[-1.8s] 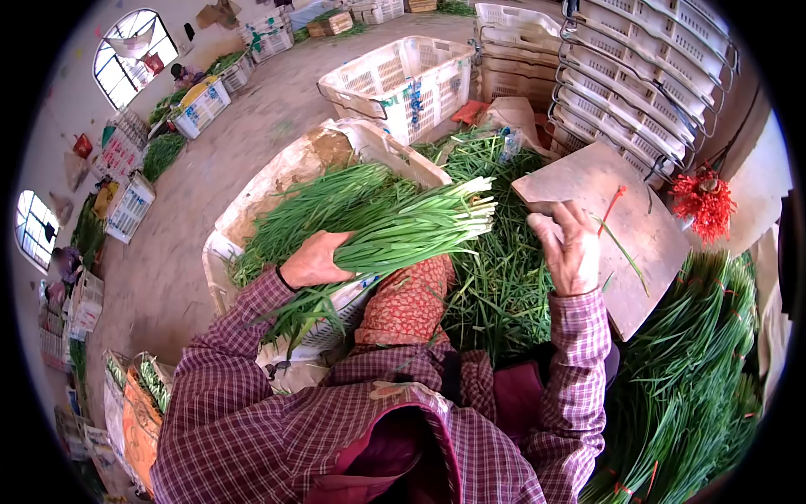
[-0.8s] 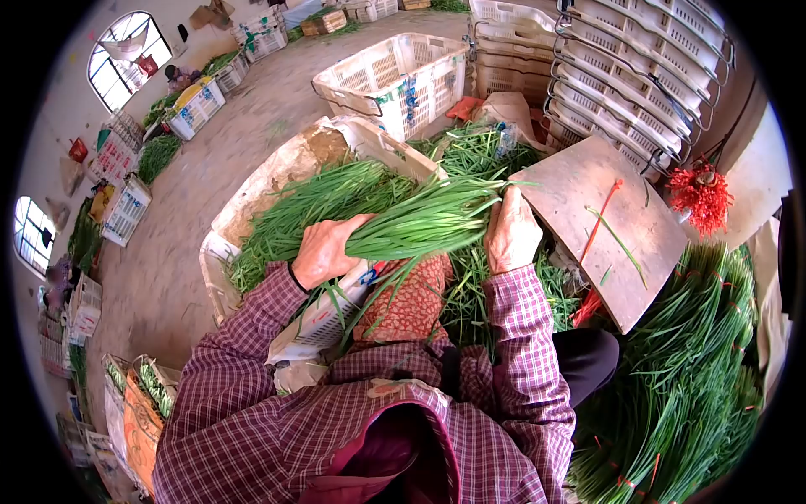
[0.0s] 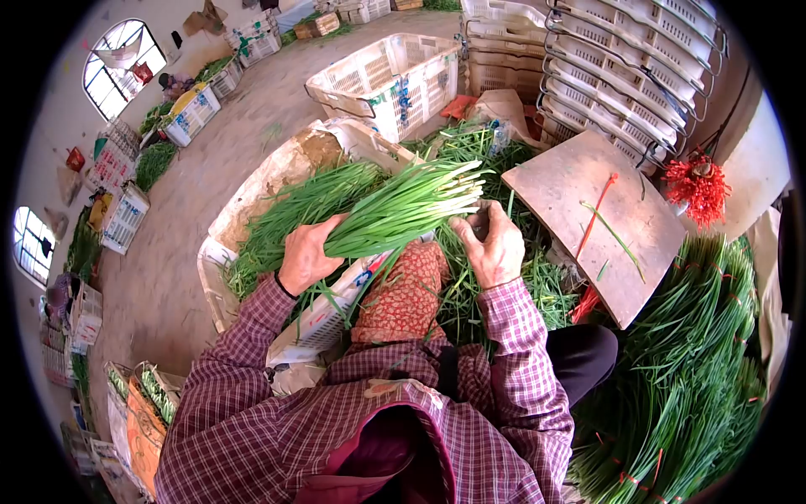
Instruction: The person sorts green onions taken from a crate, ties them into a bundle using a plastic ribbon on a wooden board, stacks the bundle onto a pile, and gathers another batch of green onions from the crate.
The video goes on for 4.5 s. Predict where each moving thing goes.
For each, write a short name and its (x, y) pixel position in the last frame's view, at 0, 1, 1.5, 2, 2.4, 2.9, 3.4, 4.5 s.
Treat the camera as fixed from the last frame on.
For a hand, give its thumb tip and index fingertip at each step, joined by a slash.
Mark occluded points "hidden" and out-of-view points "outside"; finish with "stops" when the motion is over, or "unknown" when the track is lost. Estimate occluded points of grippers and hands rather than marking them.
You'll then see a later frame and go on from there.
bunch of green onions: (393, 214) (390, 216) (378, 213) (391, 218) (377, 225) (373, 227) (368, 233) (387, 248)
left hand: (343, 251)/(346, 214) (342, 242)/(347, 207) (334, 243)/(333, 209) (333, 246)/(349, 205) (317, 240)/(347, 200) (314, 240)/(348, 205) (319, 234)/(358, 208) (367, 237)/(411, 231)
right hand: (455, 221)/(479, 209) (509, 193)/(511, 188) (570, 197)/(570, 191) (464, 213)/(472, 196) (471, 226)/(468, 216) (528, 219)/(526, 219) (608, 220)/(606, 208) (456, 187)/(446, 196)

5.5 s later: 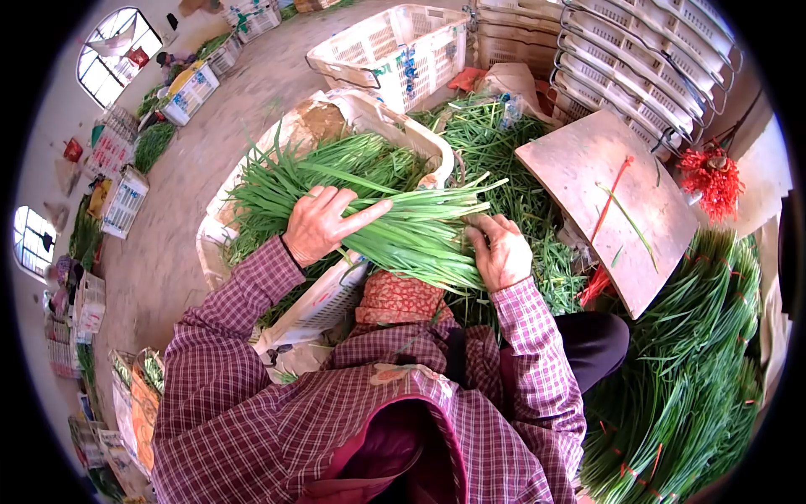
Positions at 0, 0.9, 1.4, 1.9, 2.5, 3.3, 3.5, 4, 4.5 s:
bunch of green onions: (384, 227) (383, 227) (375, 226) (394, 236) (393, 238) (396, 243) (395, 246) (375, 229) (381, 231)
left hand: (349, 219)/(387, 201) (346, 219)/(383, 202) (337, 216)/(380, 201) (362, 222)/(405, 213) (362, 225)/(402, 214) (368, 227)/(410, 216) (370, 231)/(410, 218) (338, 224)/(367, 199) (345, 228)/(370, 200)
right hand: (473, 232)/(474, 221) (471, 231)/(462, 231) (598, 229)/(591, 227) (459, 201)/(484, 208) (535, 192)/(525, 197) (446, 209)/(439, 209) (437, 172)/(429, 182) (537, 250)/(542, 239) (465, 241)/(473, 234)

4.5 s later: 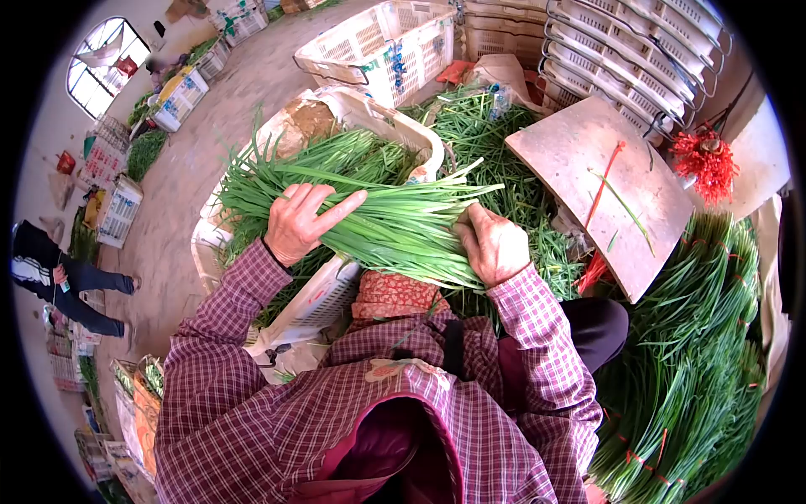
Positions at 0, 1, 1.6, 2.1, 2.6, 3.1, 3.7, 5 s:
bunch of green onions: (371, 223) (370, 215) (381, 199) (395, 217) (401, 231) (382, 224) (387, 234) (388, 236)
left hand: (336, 222)/(359, 192) (312, 222)/(351, 183) (335, 258)/(346, 219) (335, 278)/(344, 232) (348, 282)/(353, 246) (336, 282)/(340, 245) (353, 284)/(368, 254) (355, 282)/(370, 250)
right hand: (457, 229)/(464, 222) (478, 215)/(484, 210) (560, 219)/(563, 214) (502, 200)/(499, 178) (574, 211)/(574, 205) (581, 223)/(585, 211) (442, 215)/(455, 198) (443, 207)/(448, 200)

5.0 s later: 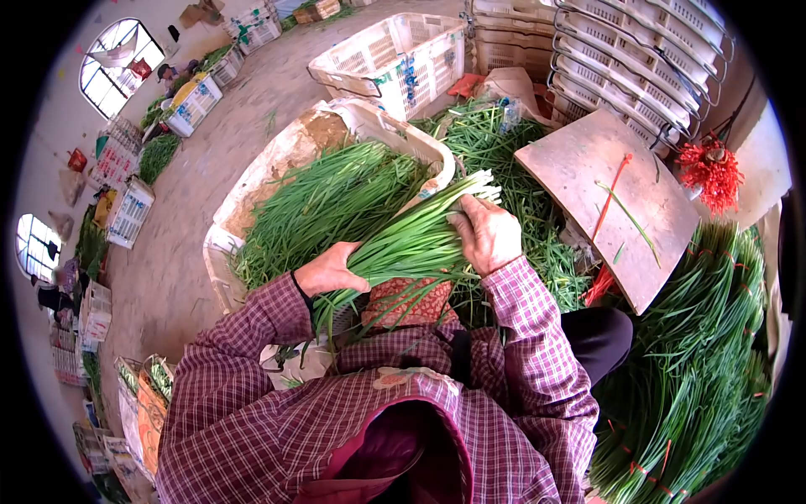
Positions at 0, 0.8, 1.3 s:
bunch of green onions: (401, 246) (383, 215) (409, 189)
left hand: (368, 289)/(382, 259) (346, 273)/(358, 242) (371, 256)/(392, 253)
right hand: (454, 219)/(458, 211) (558, 251)/(566, 240) (472, 274)/(475, 233)

